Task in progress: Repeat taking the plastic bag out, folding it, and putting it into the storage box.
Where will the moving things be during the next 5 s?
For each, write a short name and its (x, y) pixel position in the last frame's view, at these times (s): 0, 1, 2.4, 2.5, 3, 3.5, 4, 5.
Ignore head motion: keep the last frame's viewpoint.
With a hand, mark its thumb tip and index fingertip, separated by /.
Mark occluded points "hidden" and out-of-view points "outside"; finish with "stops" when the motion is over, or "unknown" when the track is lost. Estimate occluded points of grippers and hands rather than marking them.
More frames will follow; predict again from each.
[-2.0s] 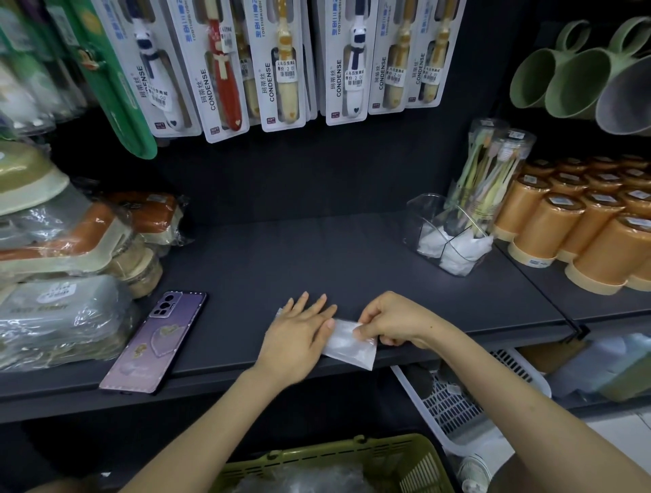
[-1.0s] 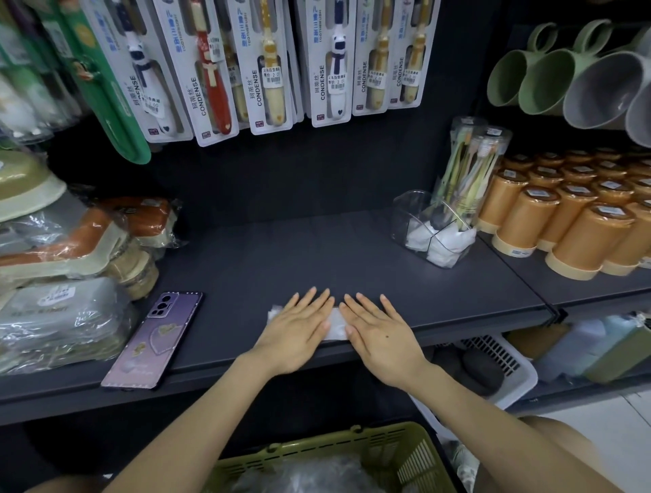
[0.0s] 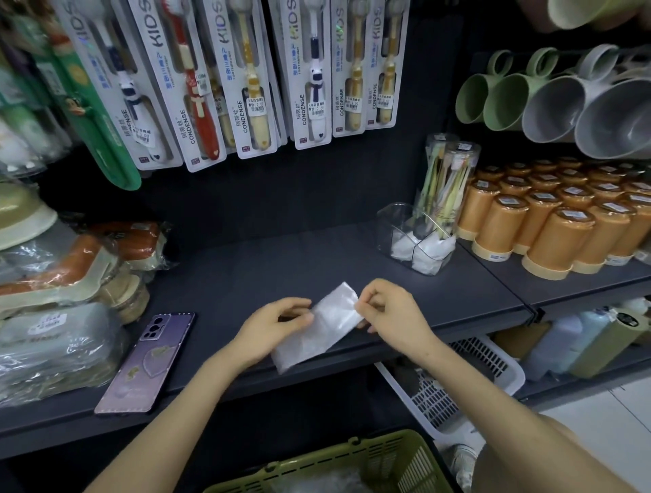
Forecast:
folded translucent plastic bag: (317, 327) (327, 325) (402, 271) (409, 263) (425, 229) (406, 243) (405, 248) (412, 250)
clear plastic storage box: (415, 239) (415, 239) (415, 239) (415, 239) (413, 240) (406, 246) (397, 246) (403, 243)
left hand: (315, 317)/(316, 305) (328, 324)/(324, 306) (391, 283)/(390, 277) (399, 274)/(398, 264) (395, 222)/(387, 217) (386, 250)/(374, 226) (388, 261)/(378, 233) (399, 260)/(388, 228)
right hand: (359, 304)/(362, 308) (331, 315)/(323, 320) (411, 270)/(412, 270) (421, 261)/(425, 271) (434, 229)/(439, 235) (424, 240)/(422, 242) (415, 253)/(418, 241) (400, 270)/(425, 250)

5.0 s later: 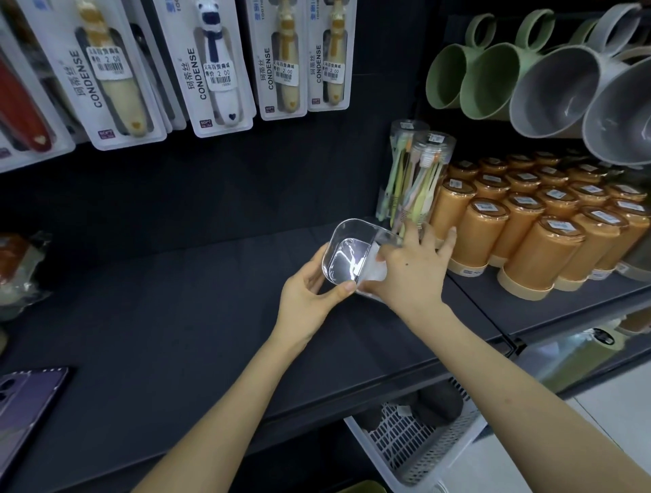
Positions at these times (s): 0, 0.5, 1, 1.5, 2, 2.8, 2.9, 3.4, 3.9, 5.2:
clear plastic storage box: (362, 258) (366, 258) (372, 263) stops
left hand: (354, 286)/(339, 245) (356, 281)/(341, 239) (348, 266)/(341, 255) (300, 296)/(282, 274) (149, 476)/(152, 421) (147, 464)/(154, 418) (148, 466)/(155, 420) outside/(194, 491) (30, 444)/(65, 460) outside/(148, 492)
right hand: (358, 291)/(389, 266) (374, 283)/(399, 260) (399, 300)/(418, 283) (366, 435)/(373, 421) outside outside outside outside outside/(179, 477) outside

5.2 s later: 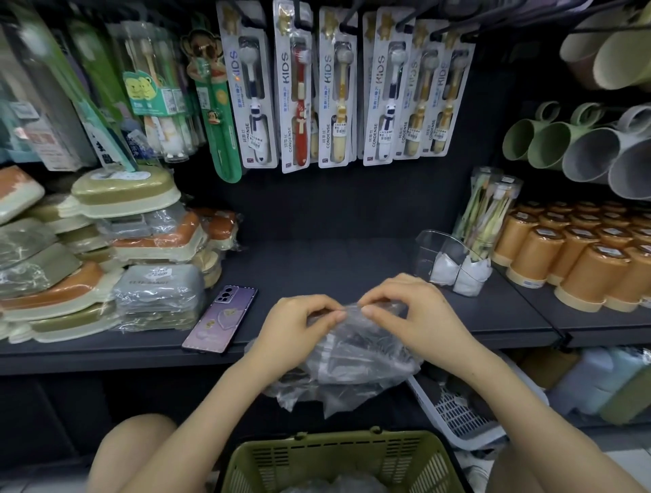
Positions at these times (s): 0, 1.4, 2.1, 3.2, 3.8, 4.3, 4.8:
translucent plastic bag with handles: (346, 358) (364, 346) (343, 354) (306, 337) (268, 334) (278, 327) (282, 320)
left hand: (347, 312)/(346, 314) (311, 342)/(309, 344) (288, 354)/(298, 308) (278, 254)/(279, 258) (205, 236)/(216, 239) (229, 245)/(236, 249) (212, 247)/(222, 252)
right hand: (358, 306)/(352, 303) (419, 270)/(435, 299) (384, 321)/(386, 285) (348, 338)/(347, 322) (354, 344)/(352, 332) (376, 329)/(391, 335) (392, 310)/(402, 323)

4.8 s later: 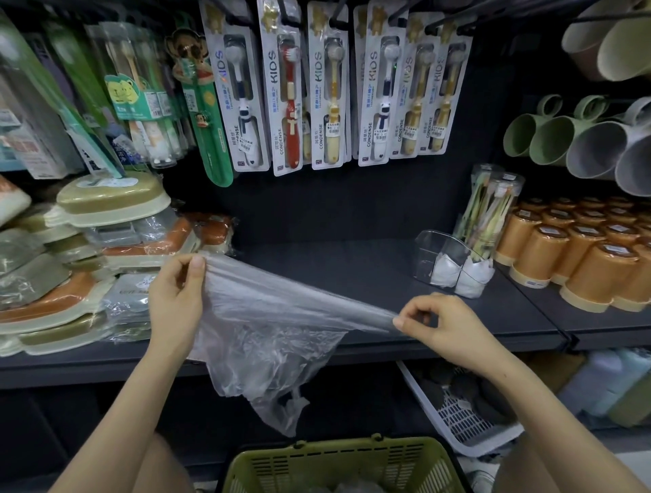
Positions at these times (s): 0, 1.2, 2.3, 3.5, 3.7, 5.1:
translucent plastic bag with handles: (275, 330) (332, 281) (331, 299) (339, 306) (334, 305) (328, 319)
left hand: (201, 255)/(212, 261) (279, 265)/(291, 305) (262, 315)/(262, 316) (287, 338)/(286, 326) (290, 346)/(286, 338) (299, 284)/(284, 271)
right hand: (389, 318)/(400, 331) (353, 304)/(379, 317) (414, 295)/(415, 298) (407, 309)/(406, 306) (374, 346)/(369, 339) (339, 264)/(347, 274)

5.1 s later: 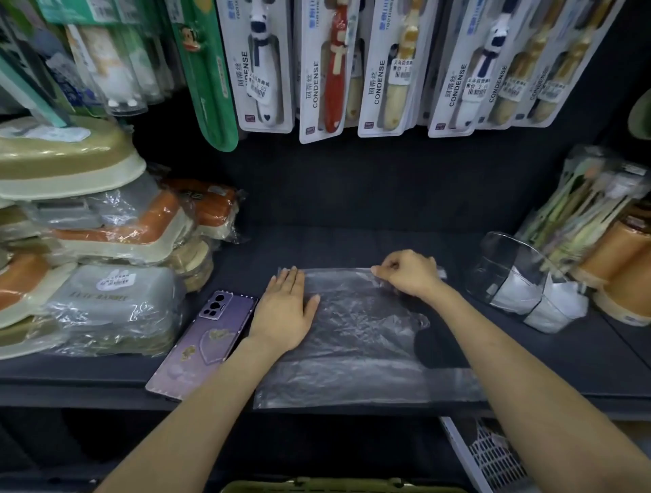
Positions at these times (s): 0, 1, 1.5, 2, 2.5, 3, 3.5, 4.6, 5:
translucent plastic bag with handles: (351, 337) (358, 338) (338, 331) (351, 347) (369, 370) (363, 341) (371, 346) (374, 349) (349, 338)
left hand: (319, 294)/(299, 267) (322, 295)/(305, 266) (316, 335)/(304, 298) (300, 333)/(307, 333) (251, 321)/(287, 334) (288, 330)/(273, 296) (318, 333)/(318, 322) (333, 340)/(318, 298) (335, 343)/(319, 299)
right hand: (370, 265)/(380, 278) (407, 279)/(409, 264) (356, 348)/(352, 308) (370, 408)/(374, 401) (382, 347)/(396, 356) (368, 320)/(381, 329) (369, 315)/(386, 331) (425, 347)/(422, 312) (352, 354)/(350, 320)

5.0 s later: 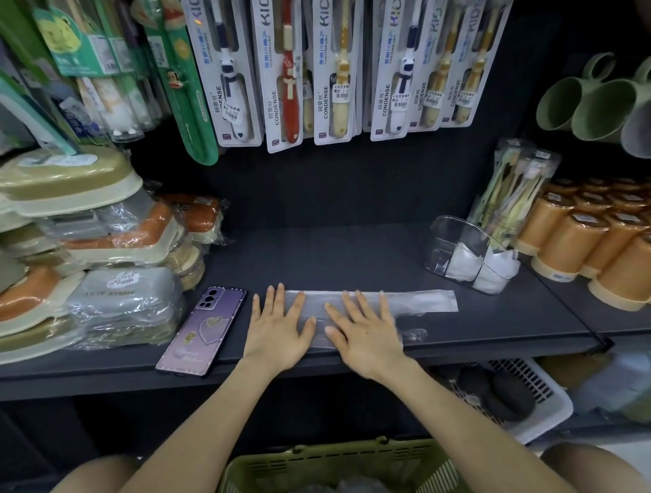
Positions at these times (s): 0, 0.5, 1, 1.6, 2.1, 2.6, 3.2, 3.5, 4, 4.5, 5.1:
translucent plastic bag with handles: (328, 313) (350, 316) (357, 320) (354, 320) (359, 324) (366, 326) (379, 329) (379, 330) (353, 327) (339, 289) (338, 300)
left hand: (315, 316)/(300, 286) (312, 313)/(298, 283) (311, 328)/(313, 324) (293, 300)/(296, 298) (303, 299)/(293, 291) (341, 321)/(327, 290) (344, 323)/(328, 290) (346, 319)/(328, 280) (397, 357)/(399, 320) (344, 302)/(356, 302) (344, 306)/(344, 294)
right hand: (328, 321)/(328, 301) (370, 343)/(375, 333) (380, 330)/(384, 342) (381, 310)/(395, 329) (386, 317)/(396, 328) (388, 299)/(385, 287) (429, 311)/(423, 296) (426, 336)/(431, 343) (418, 340)/(417, 335) (362, 301)/(358, 301) (358, 319)/(360, 320)

